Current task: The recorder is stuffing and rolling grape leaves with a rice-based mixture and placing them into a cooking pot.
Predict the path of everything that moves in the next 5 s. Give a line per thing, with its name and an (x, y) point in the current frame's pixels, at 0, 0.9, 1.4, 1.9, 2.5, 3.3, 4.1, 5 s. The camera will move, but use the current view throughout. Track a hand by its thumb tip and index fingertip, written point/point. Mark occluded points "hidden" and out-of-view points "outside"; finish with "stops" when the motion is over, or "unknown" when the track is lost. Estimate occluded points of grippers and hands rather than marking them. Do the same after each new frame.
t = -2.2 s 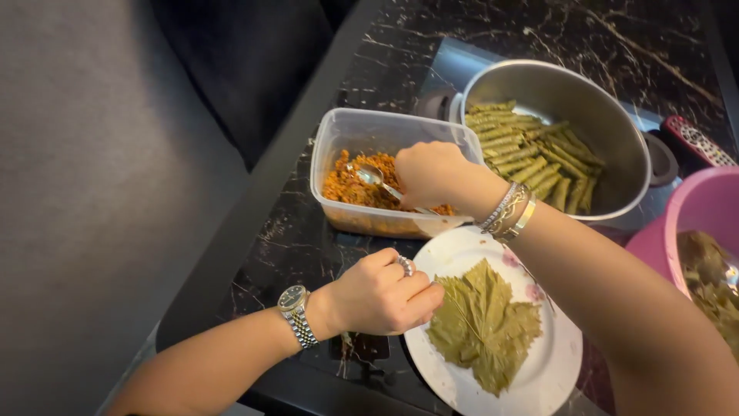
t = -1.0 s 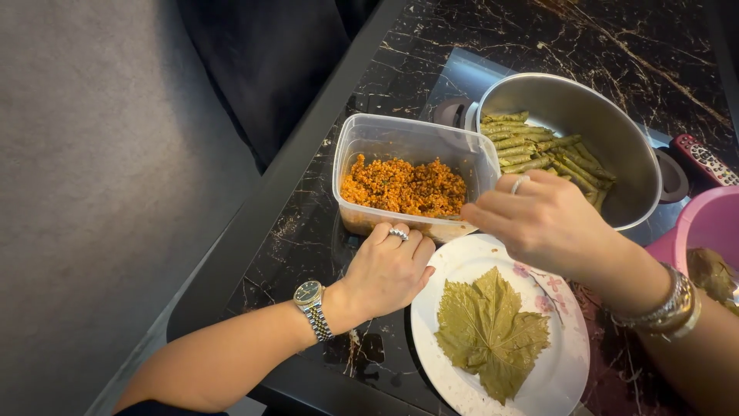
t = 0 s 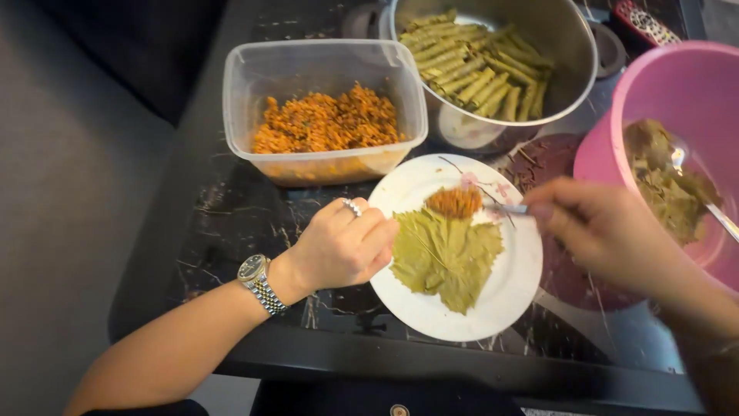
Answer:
small metal spoon: (491, 207) (500, 236) (386, 124) (385, 140) stops
green grape leaf: (446, 254) (446, 254) (446, 254) (446, 254) (446, 254) (446, 254) (446, 254) (467, 264)
spoonful of orange rice filling: (454, 202) (452, 260) (452, 260) (449, 262) (461, 265) (434, 264) (452, 264) (478, 272)
left hand: (386, 236)/(383, 226) (446, 271)/(456, 252) (407, 249)/(413, 240) (450, 285)/(449, 250) (450, 276)/(449, 264) (419, 271)/(420, 256) (438, 268)/(439, 253) (471, 274)/(468, 270)
right hand: (541, 219)/(530, 211) (545, 252)/(540, 242) (419, 125)/(402, 119) (486, 290)/(473, 242) (464, 278)/(460, 254) (442, 285)/(441, 250) (480, 274)/(470, 248) (502, 312)/(485, 299)

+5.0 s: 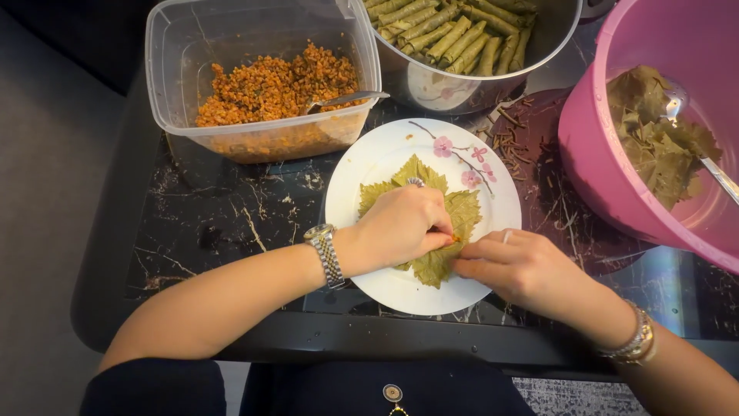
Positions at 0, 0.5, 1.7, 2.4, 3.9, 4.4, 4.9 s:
green grape leaf: (445, 231) (434, 216) (421, 208) (429, 201) (429, 199) (409, 195) (426, 182)
spoonful of orange rice filling: (454, 239) (412, 232) (411, 231) hidden hidden hidden hidden
left hand: (448, 241)/(445, 237) (427, 244)/(440, 204) (392, 262)/(389, 255) (407, 218)/(410, 209) (413, 234)/(420, 223) (386, 207)/(377, 191) (422, 214)/(415, 183)
right hand: (481, 279)/(462, 266) (462, 234)/(460, 226) (436, 258)/(427, 220) (443, 258)/(410, 227) (450, 209)/(453, 194) (423, 259)/(401, 225) (446, 242)/(428, 223)

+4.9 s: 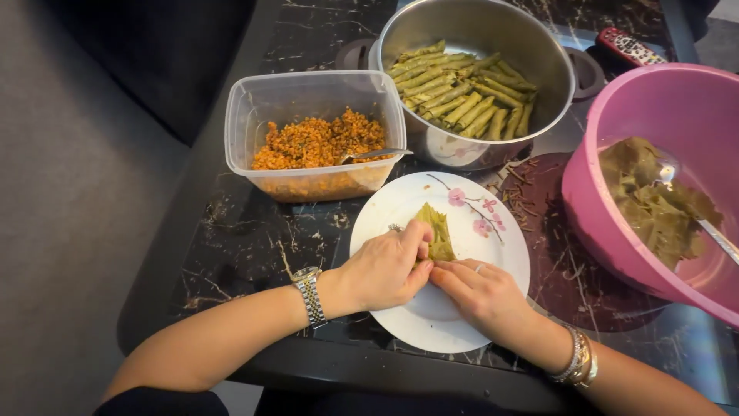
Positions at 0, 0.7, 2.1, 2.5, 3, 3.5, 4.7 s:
green grape leaf: (433, 235) (425, 243) (421, 231) (420, 222) (416, 218) hidden hidden
left hand: (429, 262)/(423, 234) (423, 272)/(424, 257) (412, 259)/(408, 249) (403, 245)/(406, 243) (403, 235)/(408, 227) (405, 293)/(414, 274) (410, 292)/(412, 289)
right hand: (451, 290)/(434, 271) (438, 280)/(434, 264) (438, 258)/(423, 244) (437, 261)/(425, 235) (432, 246)/(422, 216) (479, 167)/(470, 169) (438, 141)/(385, 122)

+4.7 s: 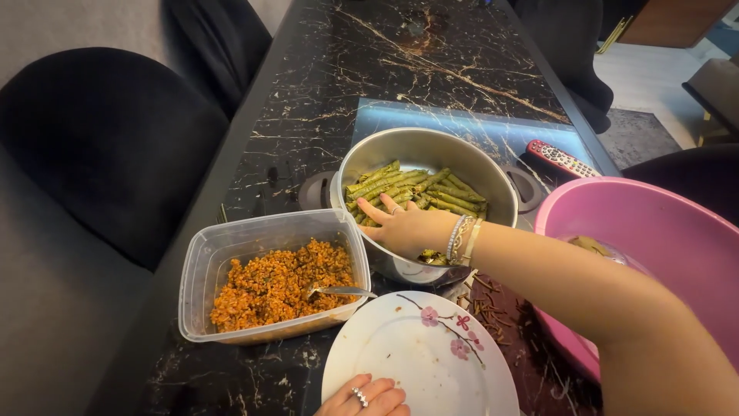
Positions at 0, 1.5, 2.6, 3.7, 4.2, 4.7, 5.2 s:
green grape leaf: hidden (603, 299) (506, 294) (465, 354) (452, 374) hidden hidden
left hand: outside/(398, 412) (546, 325)/(548, 290) (510, 302)/(520, 237) (455, 329)/(450, 313) (454, 339)/(466, 338) (463, 359)/(466, 362) (457, 366)/(445, 364)
right hand: (406, 243)/(351, 227) (622, 270)/(618, 265) (517, 306)/(520, 275) (495, 342)/(478, 320) (470, 353)/(469, 341) (482, 367)/(468, 346) (472, 357)/(474, 352)

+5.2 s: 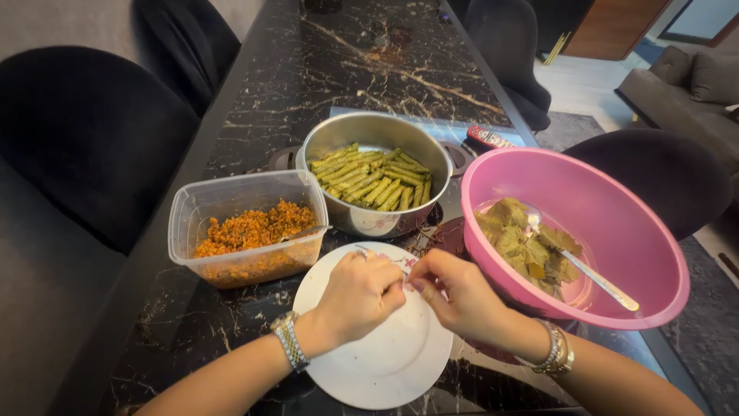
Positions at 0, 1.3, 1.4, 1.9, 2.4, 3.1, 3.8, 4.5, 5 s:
green grape leaf: hidden (387, 288) (388, 291) (385, 284) (398, 295) (402, 307) (391, 311) (410, 297) (404, 304)
left hand: (400, 287)/(391, 288) (380, 252)/(403, 257) (381, 255)/(402, 260) (384, 269)/(388, 256) (390, 297)/(387, 269) (382, 282)/(392, 286) (388, 324)/(383, 306) (391, 316)/(392, 310) (390, 318)/(389, 310)
right hand: (414, 285)/(416, 281) (409, 287)/(418, 257) (412, 280)/(416, 260) (403, 286)/(403, 270) (418, 298)/(410, 291) (414, 291)/(412, 274) (395, 315)/(409, 293) (400, 310)/(411, 278) (400, 316)/(410, 282)

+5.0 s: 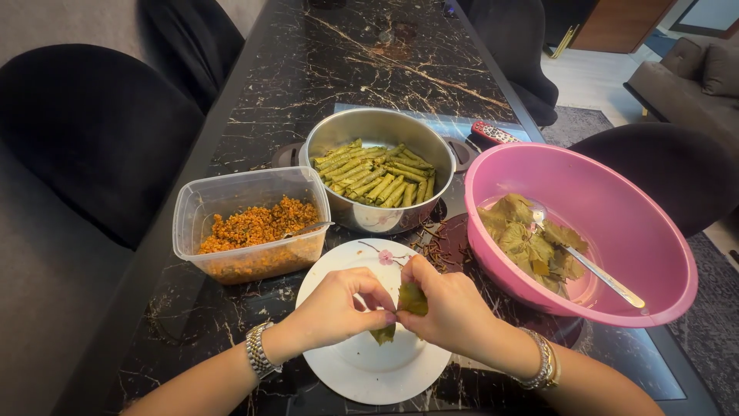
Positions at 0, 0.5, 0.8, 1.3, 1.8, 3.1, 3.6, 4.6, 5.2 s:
small metal spoon: (307, 230) (307, 230) (307, 230) (307, 230) (307, 230) (307, 230) (307, 230) (306, 234) (286, 229)
green grape leaf: (404, 306) (405, 308) (412, 306) (409, 319) (406, 319) (375, 306) (382, 314) stops
left hand: (390, 320)/(389, 312) (391, 323)/(396, 313) (394, 321)/(392, 318) (386, 333)/(389, 327) (389, 332)/(384, 320) (367, 392)/(374, 370) (370, 345)/(373, 284) (361, 378)/(335, 326) (282, 275)/(246, 229)
right hand: (401, 318)/(411, 284) (402, 319)/(411, 282) (405, 319)/(412, 282) (401, 334)/(407, 289) (400, 332)/(405, 290) (408, 408)/(394, 360) (423, 326)/(410, 297) (318, 232)/(322, 220) (295, 226)/(292, 223)

